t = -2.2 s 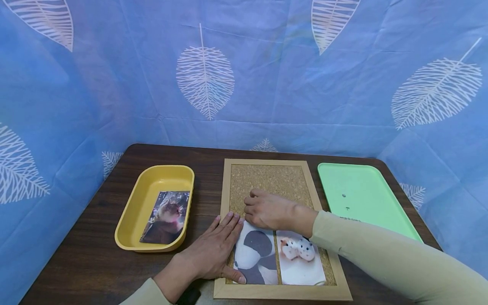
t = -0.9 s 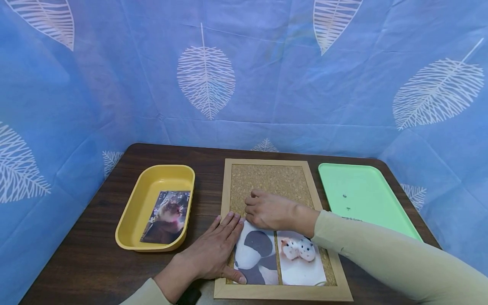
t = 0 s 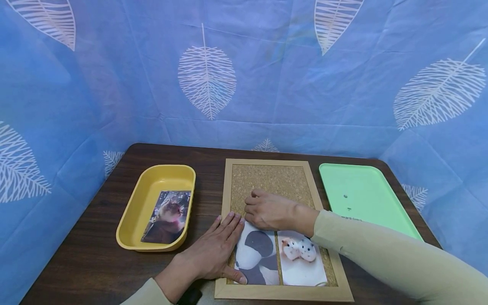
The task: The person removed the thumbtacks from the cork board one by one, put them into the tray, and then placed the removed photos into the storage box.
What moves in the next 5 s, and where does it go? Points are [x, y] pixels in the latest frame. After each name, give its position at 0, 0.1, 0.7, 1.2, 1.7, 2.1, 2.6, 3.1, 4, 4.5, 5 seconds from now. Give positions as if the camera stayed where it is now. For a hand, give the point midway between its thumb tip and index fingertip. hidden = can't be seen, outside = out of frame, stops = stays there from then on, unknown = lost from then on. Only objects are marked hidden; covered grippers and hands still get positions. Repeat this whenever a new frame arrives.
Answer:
right hand: [256, 218] [256, 218] [257, 219] [255, 218] [255, 219] [256, 219] [258, 216] [263, 214] [282, 205] [301, 202] [325, 193]

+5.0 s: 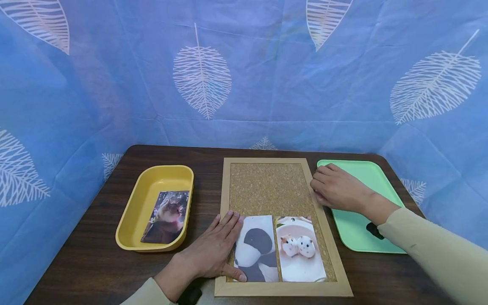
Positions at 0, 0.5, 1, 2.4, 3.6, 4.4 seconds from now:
right hand: [322, 189] [344, 186] [349, 188] [334, 190] [271, 234] unknown

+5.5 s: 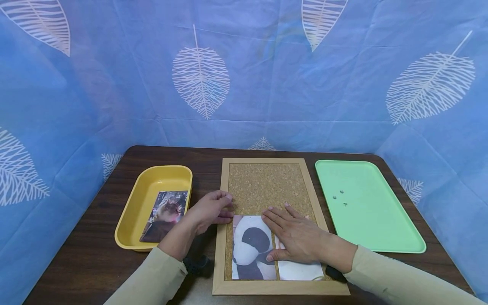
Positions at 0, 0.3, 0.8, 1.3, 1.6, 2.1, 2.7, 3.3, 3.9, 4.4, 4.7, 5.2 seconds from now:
panda photo: [254, 247] [254, 247] [254, 247] [254, 246] [254, 246] [253, 245] [245, 235] [244, 227] [243, 224] [228, 215] [212, 211] [177, 202]
left hand: [238, 199] [241, 200] [247, 211] [248, 220] [248, 224] [250, 229] [242, 218] [238, 212] [238, 208] [223, 198] [208, 194] [176, 187]

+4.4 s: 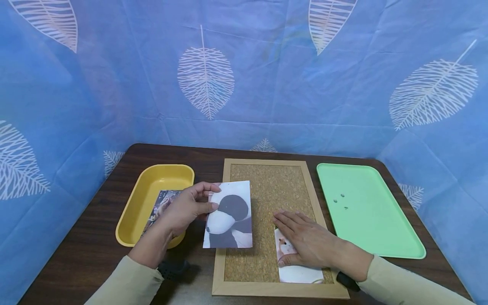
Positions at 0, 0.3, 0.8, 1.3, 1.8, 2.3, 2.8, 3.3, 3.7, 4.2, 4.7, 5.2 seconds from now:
panda photo: [230, 215] [214, 211] [179, 201] [152, 198] [154, 205] [160, 209] [163, 209] [165, 209] [163, 210] [164, 211] [165, 212] [166, 214]
left hand: [226, 198] [211, 194] [179, 186] [154, 183] [157, 190] [164, 194] [166, 194] [167, 194] [167, 197] [167, 195] [166, 196] [160, 195]

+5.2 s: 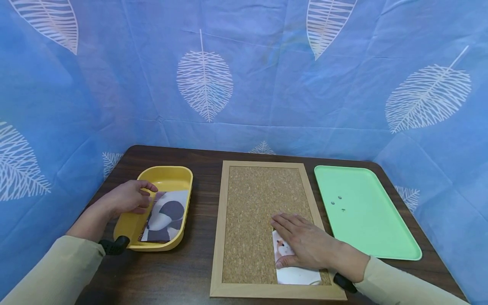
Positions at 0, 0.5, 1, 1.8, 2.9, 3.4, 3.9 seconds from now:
left hand: [159, 197] [168, 197] [202, 202] [275, 235] unknown

